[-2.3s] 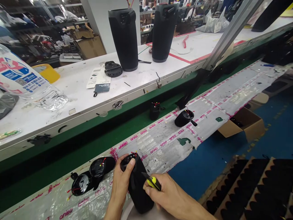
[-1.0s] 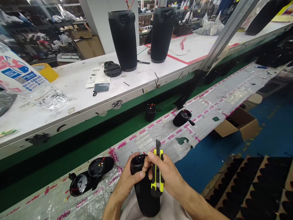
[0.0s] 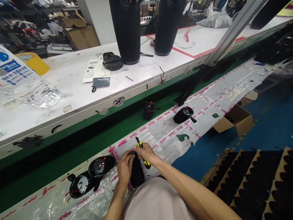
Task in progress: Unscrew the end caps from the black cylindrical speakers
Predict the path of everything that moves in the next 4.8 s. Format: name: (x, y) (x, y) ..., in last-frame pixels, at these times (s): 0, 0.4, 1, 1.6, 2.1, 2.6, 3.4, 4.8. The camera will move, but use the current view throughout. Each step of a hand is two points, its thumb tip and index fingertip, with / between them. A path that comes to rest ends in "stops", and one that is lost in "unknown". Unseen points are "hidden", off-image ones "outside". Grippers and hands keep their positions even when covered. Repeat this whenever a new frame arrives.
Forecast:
yellow and black utility knife: (143, 153) (152, 168) (140, 172) (142, 164) (139, 162) (138, 164) (144, 160) (144, 181)
black cylindrical speaker: (136, 170) (135, 169) (134, 170) (135, 169) (132, 169) (132, 171) (134, 180) (137, 195)
left hand: (134, 155)/(133, 154) (129, 155)/(128, 157) (129, 156)/(128, 157) (120, 155)/(122, 159) unknown
right hand: (133, 145)/(134, 147) (144, 153)/(143, 154) (129, 163)/(130, 163) (135, 167)/(138, 163) (135, 167)/(137, 162) (135, 168)/(136, 164) (142, 163)/(141, 160) (154, 186)/(147, 178)

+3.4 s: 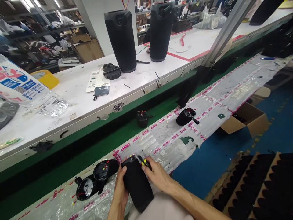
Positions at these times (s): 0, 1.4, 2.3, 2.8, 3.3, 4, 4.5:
yellow and black utility knife: (146, 163) (145, 184) (154, 175) (156, 183) (153, 178) stops
black cylindrical speaker: (137, 183) (138, 198) (136, 196) (141, 198) (143, 200) (143, 204) (146, 203)
left hand: (125, 166)/(127, 160) (134, 180)/(127, 168) (117, 175)/(124, 163) (135, 179)/(127, 163) (142, 182)/(130, 162) (145, 185)/(132, 166) (147, 184)/(134, 164)
right hand: (144, 166)/(143, 164) (155, 189)/(148, 182) (150, 182)/(150, 177) (153, 190)/(153, 182) (160, 176)/(158, 178) (168, 175)/(160, 180) (168, 175)/(160, 177)

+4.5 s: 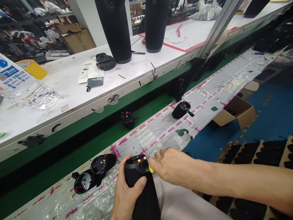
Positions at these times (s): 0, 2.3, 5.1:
right hand: (163, 164)/(156, 166) (146, 171)/(148, 168) unknown

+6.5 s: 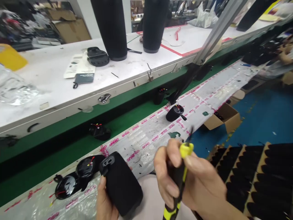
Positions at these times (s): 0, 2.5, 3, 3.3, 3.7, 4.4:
yellow and black utility knife: (179, 177) (163, 148) (160, 156) (153, 161) (134, 172) (133, 172)
black cylindrical speaker: (121, 184) (104, 158) stops
black cylindrical speaker: (100, 131) (121, 142) (132, 159) (125, 167) (121, 184) (123, 186)
left hand: (107, 175)/(114, 168) (113, 139)/(110, 126) (109, 151)/(111, 135) (112, 159)/(105, 142) (112, 172)/(104, 152) (114, 172)/(107, 154)
right hand: (185, 158)/(174, 168) (156, 144)/(152, 142) (153, 168)/(149, 156) unknown

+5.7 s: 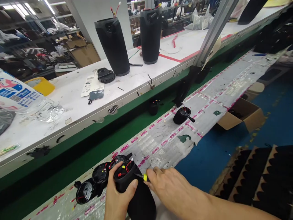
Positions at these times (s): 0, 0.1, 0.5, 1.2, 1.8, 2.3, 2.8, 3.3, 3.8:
yellow and black utility knife: (145, 177) (145, 174) (152, 175) (149, 176) (151, 175) (154, 170) (153, 172) (156, 173) (155, 174)
black cylindrical speaker: (136, 193) (139, 191) (138, 193) (138, 194) (140, 193) (142, 192) (142, 192) stops
left hand: (136, 174)/(123, 162) (133, 173)/(124, 163) (124, 175)/(121, 161) (131, 176)/(126, 161) (136, 178)/(129, 163) (125, 175)/(128, 162) (133, 175)/(130, 159) (144, 176)/(135, 158) (140, 175)/(138, 157)
right hand: (149, 181)/(150, 180) (148, 180)/(149, 179) (152, 177)/(148, 174) (154, 177)/(153, 175) (156, 176)/(157, 176) (153, 175)/(155, 172) (157, 173)/(156, 171) (167, 167)/(162, 171) (152, 180)/(158, 172)

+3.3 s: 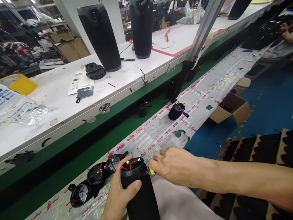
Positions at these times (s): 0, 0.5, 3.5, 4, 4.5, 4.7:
right hand: (163, 164)/(158, 168) (148, 178)/(154, 169) (148, 177)/(153, 171) stops

